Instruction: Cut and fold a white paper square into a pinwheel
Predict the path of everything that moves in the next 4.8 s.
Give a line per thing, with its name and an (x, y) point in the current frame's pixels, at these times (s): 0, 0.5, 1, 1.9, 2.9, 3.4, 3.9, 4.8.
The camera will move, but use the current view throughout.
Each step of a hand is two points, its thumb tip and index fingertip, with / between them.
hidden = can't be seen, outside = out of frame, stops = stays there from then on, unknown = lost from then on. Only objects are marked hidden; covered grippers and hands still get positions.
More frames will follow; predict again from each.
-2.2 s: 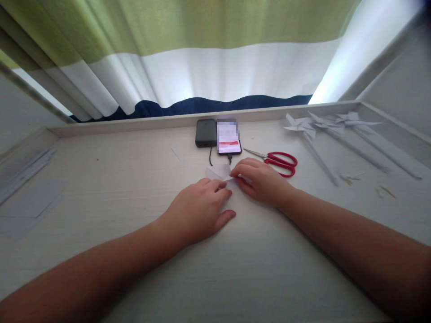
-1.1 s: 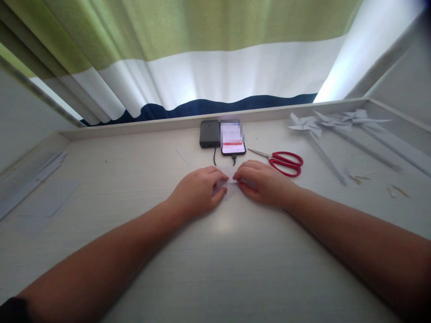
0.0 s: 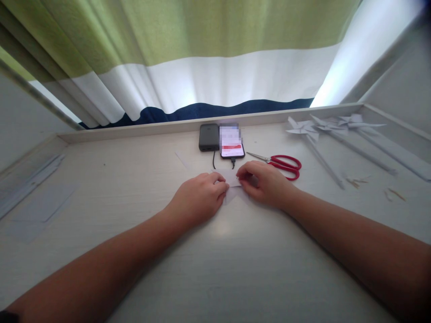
left hand: (225, 192)/(229, 190) (224, 192)/(228, 190) (229, 195)/(228, 190) (230, 198)/(229, 191) (230, 198)/(232, 188) (231, 202)/(231, 189) (232, 203)/(230, 190) (219, 184)/(218, 164)
right hand: (245, 183)/(239, 181) (239, 187)/(234, 187) (240, 188)/(236, 190) (241, 186)/(239, 189) (246, 190)/(235, 182) (236, 227)/(237, 179) (234, 216)/(233, 180) (238, 207)/(238, 185)

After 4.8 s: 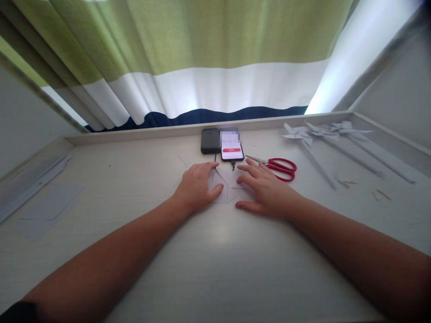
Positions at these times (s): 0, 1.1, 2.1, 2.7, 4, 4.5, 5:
folded white paper square: (228, 185) (229, 197) (233, 198) stops
left hand: (220, 185)/(219, 166) (212, 195)/(228, 194) (227, 193)/(232, 191) (228, 194)/(230, 194) (228, 195)/(232, 196) (226, 199)/(231, 201) (223, 204)/(229, 206)
right hand: (238, 206)/(238, 186) (244, 196)/(231, 187) (243, 195)/(237, 195) (241, 196)/(236, 193) (243, 196)/(238, 198) stops

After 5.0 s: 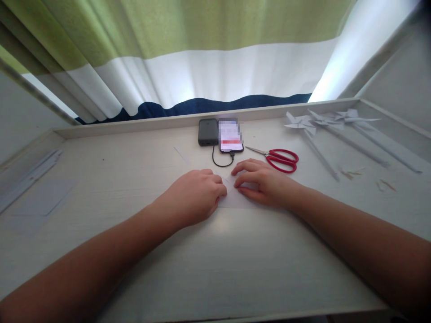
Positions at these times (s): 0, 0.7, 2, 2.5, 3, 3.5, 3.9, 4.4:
folded white paper square: (230, 193) (231, 193) (230, 195) (225, 193) (223, 186) (230, 198) stops
left hand: (222, 197)/(227, 199) (225, 201)/(225, 197) (226, 210)/(227, 206) unknown
right hand: (242, 190)/(237, 191) (241, 190)/(237, 190) (239, 202)/(231, 193) (237, 202)/(231, 197) (239, 202)/(232, 195) stops

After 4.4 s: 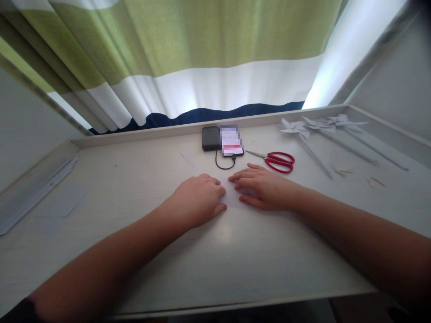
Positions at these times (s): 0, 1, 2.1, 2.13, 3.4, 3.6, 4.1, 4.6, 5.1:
folded white paper square: (232, 195) (231, 193) (242, 198) (242, 198) (238, 191) stops
left hand: (226, 205)/(226, 196) (213, 196)/(226, 194) (238, 208)/(236, 200) (238, 209)/(236, 200) (234, 190)/(231, 187) (235, 194)/(233, 187) (235, 195)/(232, 192) stops
right hand: (243, 198)/(236, 193) (242, 207)/(236, 193) (250, 213)/(235, 193) (249, 212)/(235, 193) (246, 199)/(236, 189) (245, 198)/(234, 183) (244, 198)/(235, 189) (244, 198)/(239, 196) (244, 199)/(234, 191)

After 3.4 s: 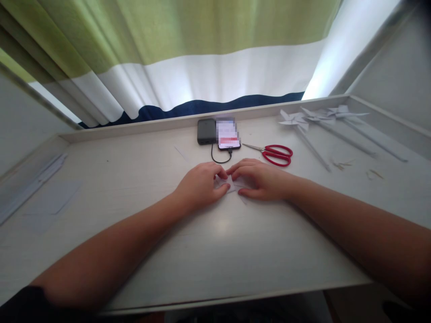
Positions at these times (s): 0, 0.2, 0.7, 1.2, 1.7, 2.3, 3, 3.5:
left hand: (229, 185)/(226, 182) (230, 188)/(228, 182) (230, 189)/(227, 187) (231, 191)/(225, 191) (229, 189)/(225, 190) (227, 189)/(231, 187) (223, 194)/(231, 194) (225, 200)/(229, 199)
right hand: (241, 194)/(232, 183) (241, 193)/(229, 178) (240, 193)/(231, 184) (239, 193)/(234, 191) (240, 193)/(230, 186) (241, 192)/(229, 185) (244, 183)/(230, 187) (241, 185)/(229, 186)

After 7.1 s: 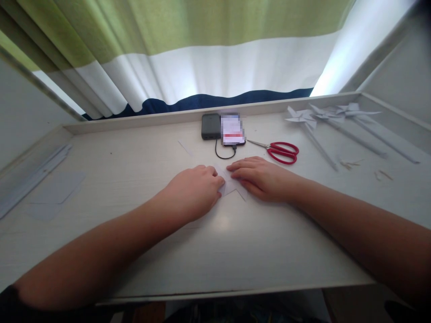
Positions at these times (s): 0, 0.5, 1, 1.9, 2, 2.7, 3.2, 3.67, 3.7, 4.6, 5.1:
folded white paper square: (230, 184) (231, 183) (224, 183) (223, 183) (223, 183) (232, 182) (232, 178) (233, 182) (234, 184) (235, 174) (240, 180)
red-handled scissors: (275, 150) (275, 150) (275, 150) (275, 150) (275, 150) (275, 150) (275, 150) (275, 150) (275, 150) (276, 147) (284, 155)
left hand: (223, 191)/(222, 188) (227, 194)/(225, 188) (218, 187)/(218, 186) (214, 193)/(220, 193) (215, 188)/(217, 190) (221, 185)/(225, 181) (225, 185)/(228, 174) (228, 183)/(228, 178) (228, 182)/(228, 179) (228, 180)/(232, 171) (229, 182)/(241, 173)
right hand: (242, 182)/(230, 180) (242, 182)/(228, 172) (242, 185)/(230, 184) (240, 186)/(227, 186) (239, 187)/(226, 184) (248, 166)/(238, 161) (241, 187)/(234, 169) (242, 180)/(234, 170) (242, 180)/(234, 169) (274, 151)/(278, 149) (283, 159)/(287, 158)

